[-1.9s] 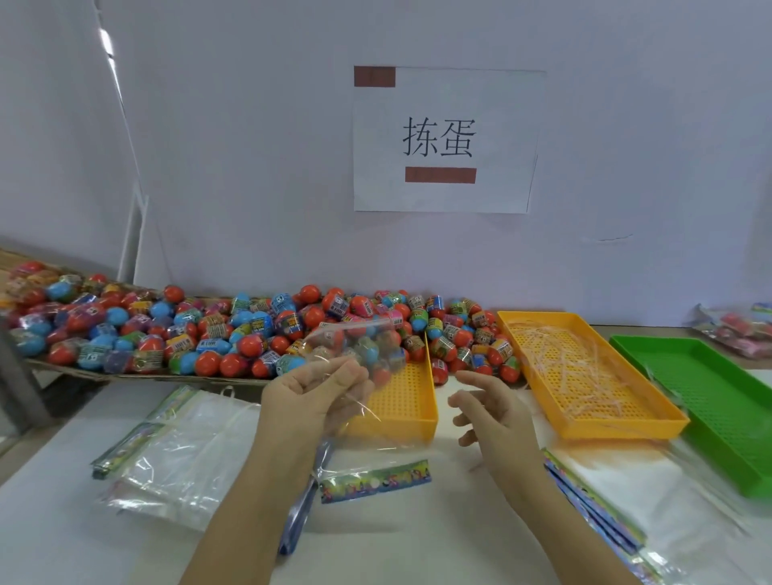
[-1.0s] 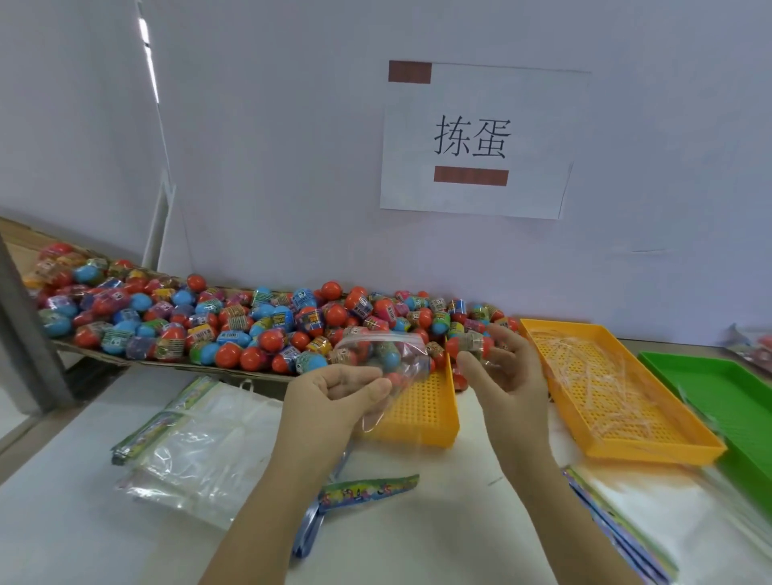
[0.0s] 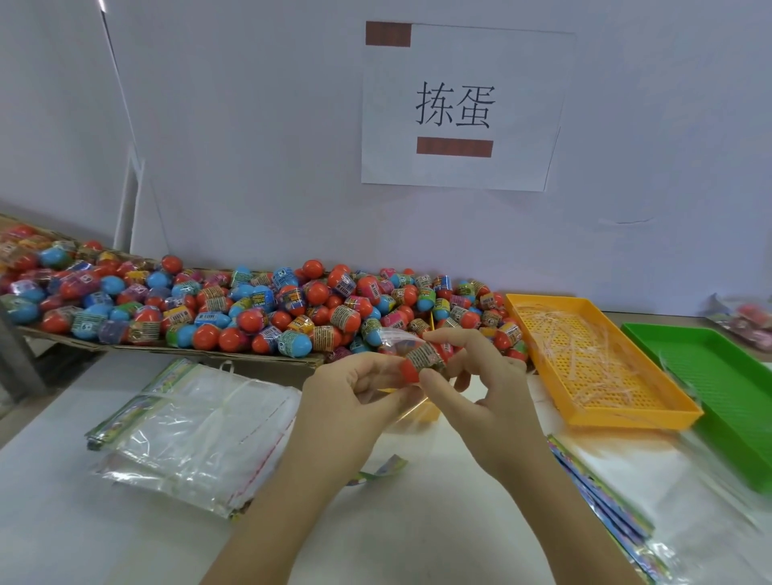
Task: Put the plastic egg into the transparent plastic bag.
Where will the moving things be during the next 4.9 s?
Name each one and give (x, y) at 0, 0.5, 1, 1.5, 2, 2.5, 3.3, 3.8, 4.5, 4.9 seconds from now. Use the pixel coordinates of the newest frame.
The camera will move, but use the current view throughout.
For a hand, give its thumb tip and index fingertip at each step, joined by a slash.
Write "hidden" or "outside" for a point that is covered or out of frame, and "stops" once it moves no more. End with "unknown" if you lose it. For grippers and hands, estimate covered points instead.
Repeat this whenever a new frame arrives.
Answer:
transparent plastic bag with colorful header: (388, 404) (386, 411) (391, 404) (403, 400) (402, 389) (395, 372) (327, 319) (347, 326) (407, 348) (409, 349)
red plastic egg with green label: (422, 361) (415, 367) (402, 374) (380, 393) (388, 388) (384, 398) (325, 357) (323, 348) (375, 376) (378, 378)
red plastic egg with green barcode label: hidden hidden hidden hidden hidden hidden hidden (444, 325) (469, 297) (469, 305)
left hand: (420, 394)/(418, 368) (427, 395)/(414, 349) (433, 394)/(414, 345) (398, 363)/(394, 340) (389, 347)/(393, 333) (385, 361)/(390, 355) (320, 328)/(332, 327) (361, 354)/(339, 324) (415, 394)/(396, 350) (415, 395)/(399, 346)
right hand: (427, 377)/(416, 343) (428, 368)/(406, 332) (428, 358)/(405, 360) (440, 358)/(461, 303) (402, 380)/(398, 377) (400, 393)/(395, 373) (428, 356)/(419, 350) (419, 335)/(433, 315) (465, 302)/(500, 283) (469, 310)/(488, 285)

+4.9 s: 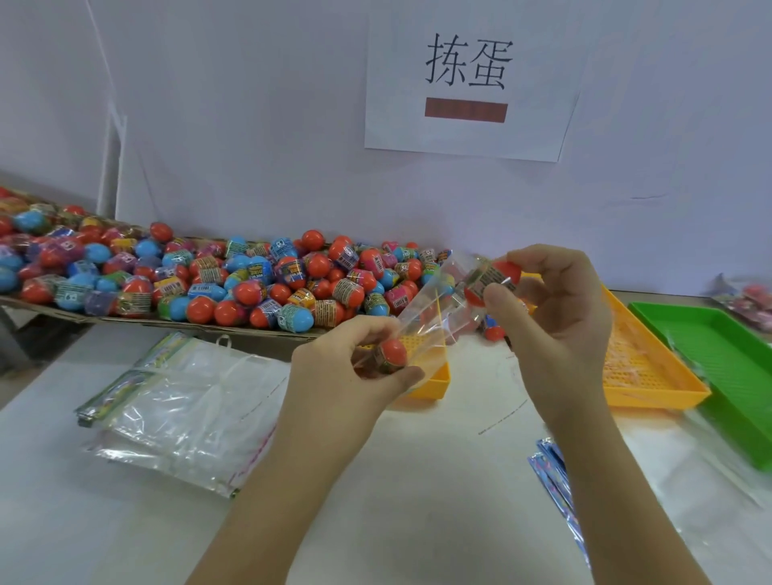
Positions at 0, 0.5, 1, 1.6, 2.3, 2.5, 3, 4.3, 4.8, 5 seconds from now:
transparent plastic bag with colorful header: (420, 326) (423, 327) (431, 324) (445, 341) (408, 327) (403, 331) (376, 321) (387, 311) (379, 327) (382, 323)
red plastic egg with green label: (386, 356) (383, 355) (396, 353) (403, 360) (385, 368) (388, 371) (356, 343) (356, 355) stops
red plastic egg with green barcode label: (491, 280) (469, 299) (420, 325) (439, 355) (421, 356) (426, 357) (401, 349) (383, 342) (366, 336) (359, 333)
blue plastic egg with yellow label: hidden hidden hidden hidden hidden hidden hidden (407, 249) (375, 322) (373, 329)
left hand: (425, 373)/(409, 323) (419, 371)/(406, 323) (436, 374)/(413, 321) (440, 389)/(423, 338) (406, 342)/(397, 316) (415, 346)/(410, 329) (397, 334)/(388, 309) (402, 364)/(388, 320) (412, 342)/(398, 327) (422, 337)/(406, 314)
right hand: (489, 286)/(514, 258) (460, 302)/(469, 277) (494, 283)/(503, 240) (421, 339)/(408, 333) (421, 323)/(415, 325) (423, 316)/(416, 303) (407, 333)/(400, 324) (397, 254)/(394, 226) (370, 312)/(377, 318) (373, 263)/(375, 310)

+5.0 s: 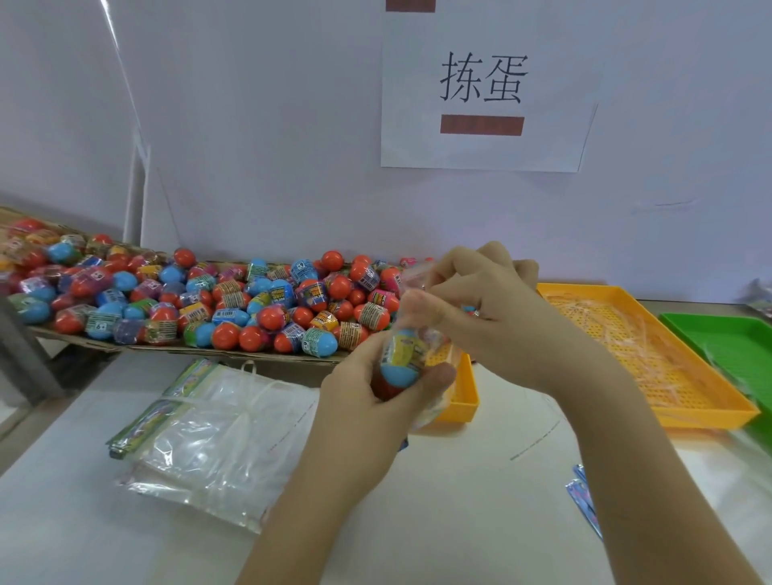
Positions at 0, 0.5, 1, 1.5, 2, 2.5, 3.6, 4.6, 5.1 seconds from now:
transparent plastic bag with colorful header: (413, 352) (345, 335) (340, 340) (391, 346) (396, 347) (404, 354) (396, 358) (386, 367) (394, 397)
red plastic egg with green label: (385, 387) (336, 377) (333, 382) (346, 383) (360, 384) (373, 385) (381, 408) (362, 415) hidden
red plastic egg with green barcode label: (388, 362) (368, 356) (361, 363) hidden hidden hidden (418, 388) (400, 405) (391, 437)
blue plastic egg with yellow label: (403, 358) (307, 323) (309, 329) (366, 351) (383, 359) (396, 361) (374, 348) (361, 362) (378, 394)
red plastic egg with blue label: hidden (421, 322) (423, 318) (408, 265) (404, 305) (424, 324) (414, 333) (404, 359) (410, 392)
left hand: (456, 367)/(435, 340) (343, 308)/(354, 300) (345, 314)/(353, 312) (409, 349)/(402, 326) (426, 374)/(415, 334) (433, 381)/(414, 327) (418, 363)/(409, 312) (351, 318)/(358, 306) (375, 320)/(381, 306)
right hand: (405, 295)/(403, 338) (423, 281)/(410, 267) (418, 326)/(424, 307) (398, 277)/(410, 237) (395, 290)/(396, 285) (411, 306)/(409, 302) (396, 288)/(385, 308) (385, 291)/(392, 270) (361, 307)/(357, 302)

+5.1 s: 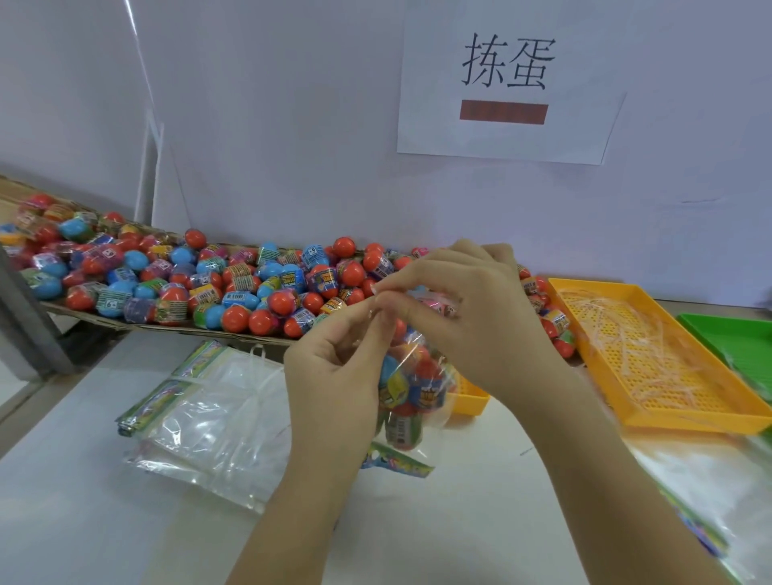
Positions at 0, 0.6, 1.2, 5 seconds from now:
red plastic egg with blue label: (426, 381) (422, 366) (417, 376) hidden
left hand: (390, 307)/(397, 292) (405, 315)/(412, 297) (396, 318)/(402, 301) unknown
right hand: (377, 292)/(372, 288) (403, 283)/(392, 293) (402, 303)/(396, 305) unknown

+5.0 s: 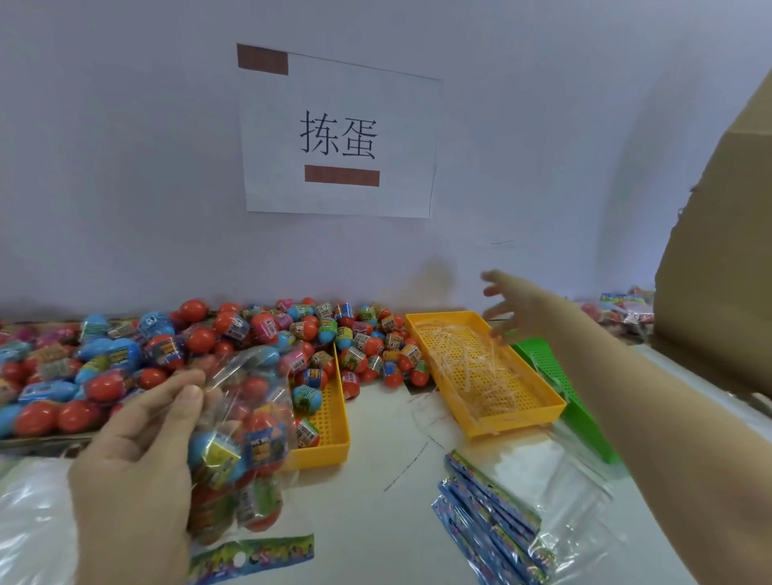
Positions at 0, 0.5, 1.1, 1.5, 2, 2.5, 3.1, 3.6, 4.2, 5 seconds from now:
transparent plastic bag with colorful header: hidden (247, 462) (290, 453) (309, 449) (311, 459) (321, 487) (327, 507) (324, 508) (322, 457) (312, 448)
red plastic egg with green label: hidden (217, 513) (263, 491) (285, 487) (283, 495) (291, 516) (296, 528) (293, 528) (296, 474) (282, 466)
red plastic egg with green barcode label: hidden (263, 498) (306, 481) (328, 477) (328, 482) (337, 502) (344, 512) (342, 515) (342, 464) (327, 457)
blue plastic egg with yellow label: hidden (225, 458) (276, 433) (293, 430) (293, 435) (298, 453) (305, 456) (308, 459) (308, 418) (299, 410)
red plastic egg with blue label: hidden (266, 439) (314, 428) (330, 424) (333, 431) (339, 446) (351, 456) (350, 457) (345, 413) (342, 409)

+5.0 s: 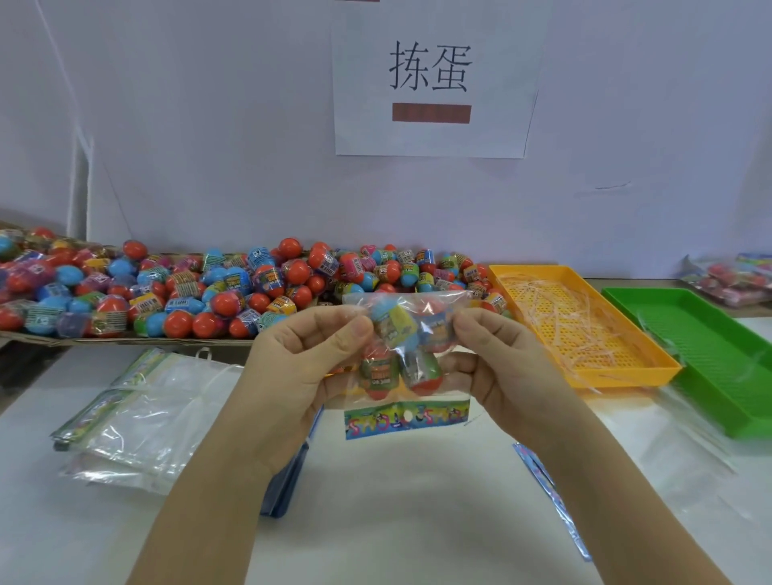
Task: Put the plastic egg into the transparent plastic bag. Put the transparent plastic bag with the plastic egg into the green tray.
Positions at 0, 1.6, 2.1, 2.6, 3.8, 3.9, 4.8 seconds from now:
transparent plastic bag with colorful header: (405, 359) (528, 411) hidden hidden hidden hidden hidden
red plastic egg with green label: (378, 372) (524, 448) hidden hidden hidden hidden hidden
red plastic egg with green barcode label: (420, 369) (557, 424) hidden hidden hidden hidden hidden
blue plastic egg with yellow label: (394, 323) (502, 402) hidden hidden hidden hidden hidden
red plastic egg with blue label: (435, 327) (531, 381) hidden hidden hidden hidden hidden
transparent plastic bag with colorful header: hidden hidden hidden (611, 423) (405, 371) (387, 366) (369, 379)
right hand: (463, 322)/(434, 323) (537, 369)/(539, 376) (729, 292)/(723, 292) (611, 460)/(605, 425) unknown

